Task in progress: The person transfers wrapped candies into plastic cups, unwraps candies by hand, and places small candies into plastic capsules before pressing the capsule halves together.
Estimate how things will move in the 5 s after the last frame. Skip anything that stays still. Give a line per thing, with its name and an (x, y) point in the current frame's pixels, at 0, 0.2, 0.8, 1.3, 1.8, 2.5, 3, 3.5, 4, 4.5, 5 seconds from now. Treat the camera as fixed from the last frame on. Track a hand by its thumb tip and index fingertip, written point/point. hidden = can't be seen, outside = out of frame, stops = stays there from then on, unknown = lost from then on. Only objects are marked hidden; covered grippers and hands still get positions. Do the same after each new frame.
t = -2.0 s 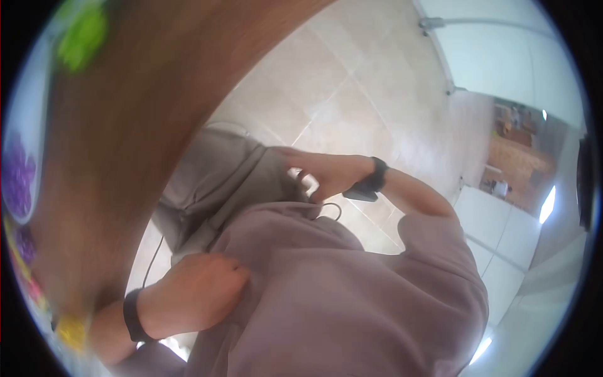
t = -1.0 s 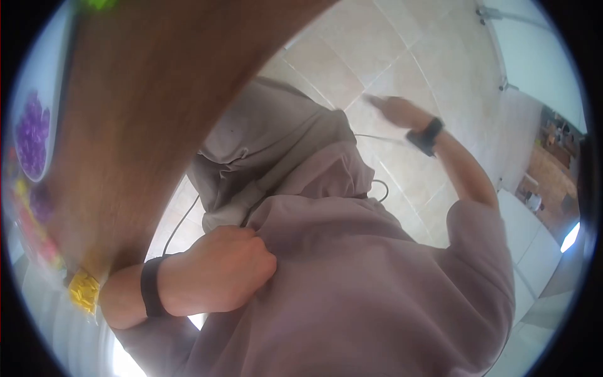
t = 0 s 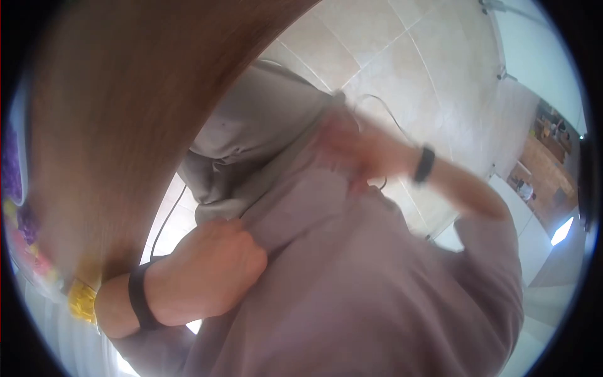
left hand: (244, 273)/(232, 273) (239, 276)/(225, 276) (242, 278)/(228, 276) (240, 266)/(230, 264) (247, 260)/(237, 261) (325, 348)/(326, 327) unknown
right hand: (365, 126)/(365, 90) (401, 92)/(399, 78) (375, 108)/(371, 103) (424, 135)/(425, 98) (440, 91)/(433, 73) unknown

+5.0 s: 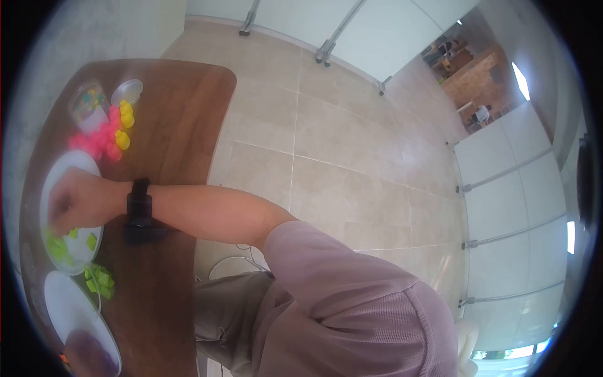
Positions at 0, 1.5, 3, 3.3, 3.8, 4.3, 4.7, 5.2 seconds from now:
left hand: (92, 347)/(93, 343) (86, 334)/(80, 322) unknown
right hand: (61, 236)/(57, 228) (76, 240)/(73, 233) (78, 214)/(77, 211) (79, 209)/(78, 205) (81, 205)/(79, 203) (72, 220)/(67, 214) (81, 226)/(72, 219) (82, 225)/(76, 214)

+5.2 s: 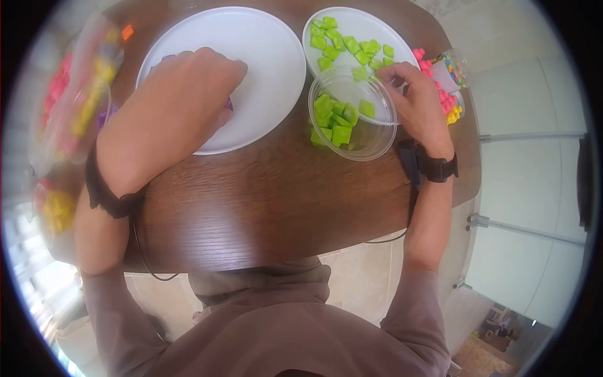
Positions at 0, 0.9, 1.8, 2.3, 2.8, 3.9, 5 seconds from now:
purple wrapped candy: hidden hidden hidden hidden hidden (237, 81) outside
left hand: (218, 103)/(214, 91) (216, 104)/(207, 97) (221, 106)/(212, 98) (216, 104)/(209, 96) (213, 106)/(208, 97) (225, 80)/(236, 65) outside
right hand: (379, 86)/(382, 74) (361, 130)/(353, 94) (354, 168)/(349, 90) (350, 176)/(354, 60) (372, 105)/(373, 96) (379, 80)/(378, 71) (417, 33)/outside

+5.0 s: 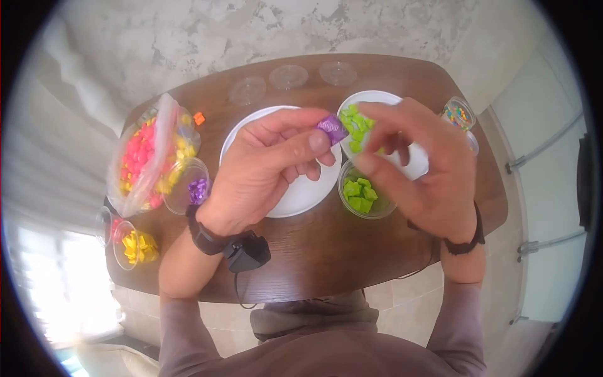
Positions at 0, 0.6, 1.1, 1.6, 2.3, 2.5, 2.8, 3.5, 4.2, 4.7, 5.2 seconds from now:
purple wrapped candy: (332, 129) (325, 135) (333, 152) (334, 156) (329, 152) (332, 153) (334, 149) (331, 131) (331, 126) (326, 137) (325, 132)
left hand: (309, 140)/(326, 117) (313, 146)/(331, 115) (321, 152)/(336, 112) (323, 159)/(334, 114) (317, 154)/(328, 114) (320, 155)/(333, 115) (314, 144)/(333, 115) (317, 133)/(323, 110) (321, 145)/(329, 126) (320, 155)/(315, 149) (318, 152)/(315, 134)
right hand: (371, 145)/(365, 113) (329, 151)/(319, 125) (329, 164)/(323, 139) (336, 164)/(332, 147) (344, 167)/(345, 152) (343, 168)/(352, 156) (347, 166)/(360, 159) (338, 145)/(352, 127) (349, 134)/(350, 128) (341, 137)/(346, 133) (342, 132)/(348, 128)

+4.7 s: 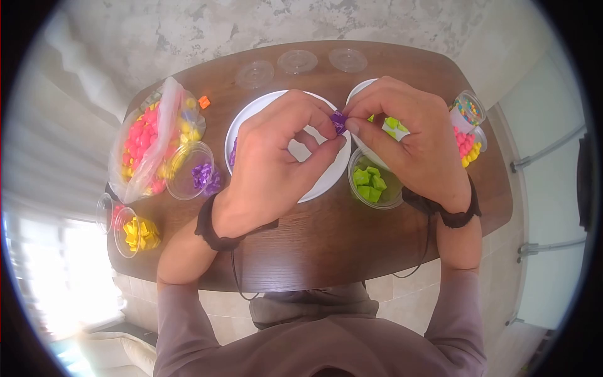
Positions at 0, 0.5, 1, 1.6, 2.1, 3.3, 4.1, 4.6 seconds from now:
purple wrapped candy: (338, 122) (338, 117) (330, 126) (333, 131) (333, 126) (368, 223) hidden hidden
left hand: (331, 141)/(326, 134) (329, 137)/(327, 118) (324, 135)/(325, 119) (313, 139)/(316, 130) (318, 137)/(318, 130) (328, 234)/(326, 222) (362, 320)/(333, 299) (317, 318)/(297, 297)
right hand: (355, 123)/(361, 119) (356, 118)/(363, 114) (349, 133)/(360, 127) (347, 133)/(356, 128) (347, 134)/(354, 129) (385, 239)/(396, 220) (394, 287)/(408, 276) (389, 301)/(403, 287)

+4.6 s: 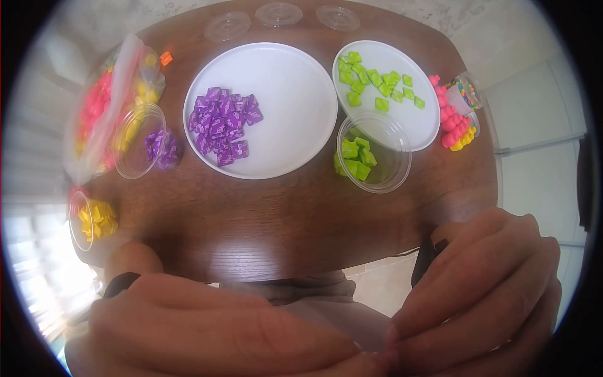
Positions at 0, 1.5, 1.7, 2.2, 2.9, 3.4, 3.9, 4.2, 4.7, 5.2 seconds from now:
purple wrapped candy: hidden (352, 114) (356, 105) (408, 198) (432, 274) (441, 326) (353, 89) (340, 97) (336, 80) (331, 75)
left hand: (316, 367)/(288, 346) (322, 93)/(330, 99) (323, 86)/(328, 95) (349, 144)/(332, 156) (434, 369)/outside (414, 281)/(386, 284) (324, 82)/(335, 66) (317, 96)/(325, 71) (322, 78)/(325, 63) (317, 71)/(325, 61)
right hand: (414, 343)/(432, 325) (363, 98)/(365, 89) (365, 93)/(365, 81) (426, 158)/(423, 135) outside (435, 279)/(424, 264) (370, 78)/(362, 54) (356, 85)/(345, 60) (330, 113)/(329, 62) (337, 108)/(337, 87)

